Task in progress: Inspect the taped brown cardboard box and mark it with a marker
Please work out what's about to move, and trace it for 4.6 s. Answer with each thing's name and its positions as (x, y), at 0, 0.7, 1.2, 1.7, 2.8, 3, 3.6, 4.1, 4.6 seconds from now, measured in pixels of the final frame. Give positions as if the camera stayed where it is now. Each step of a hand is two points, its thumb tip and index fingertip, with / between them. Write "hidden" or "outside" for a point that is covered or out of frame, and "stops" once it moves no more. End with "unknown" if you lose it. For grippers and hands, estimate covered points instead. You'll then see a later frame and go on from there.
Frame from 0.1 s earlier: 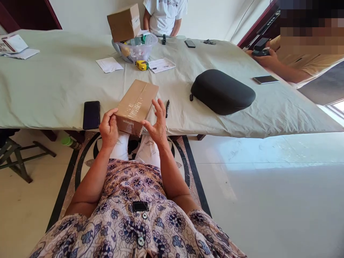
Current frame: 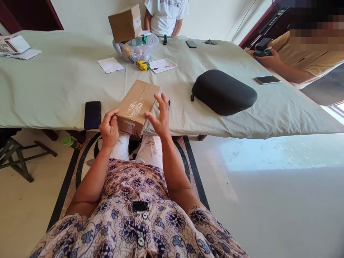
taped brown cardboard box: (137, 107) (137, 105) (133, 105) (139, 100) (142, 95) (143, 95) (137, 94) stops
left hand: (115, 115)/(118, 111) (135, 126)/(120, 104) (115, 116)/(109, 105) (110, 112)/(113, 110) (125, 121)/(121, 116) (125, 121)/(121, 116) (135, 120)/(116, 106) (138, 118)/(120, 104) (132, 124)/(125, 106)
right hand: (145, 113)/(154, 94) (161, 90)/(160, 96) (160, 100)/(157, 105) (158, 104)/(162, 94) (147, 114)/(150, 109) (146, 115)/(150, 109) (140, 117)/(148, 104) (156, 109)/(151, 105) (165, 114)/(162, 112)

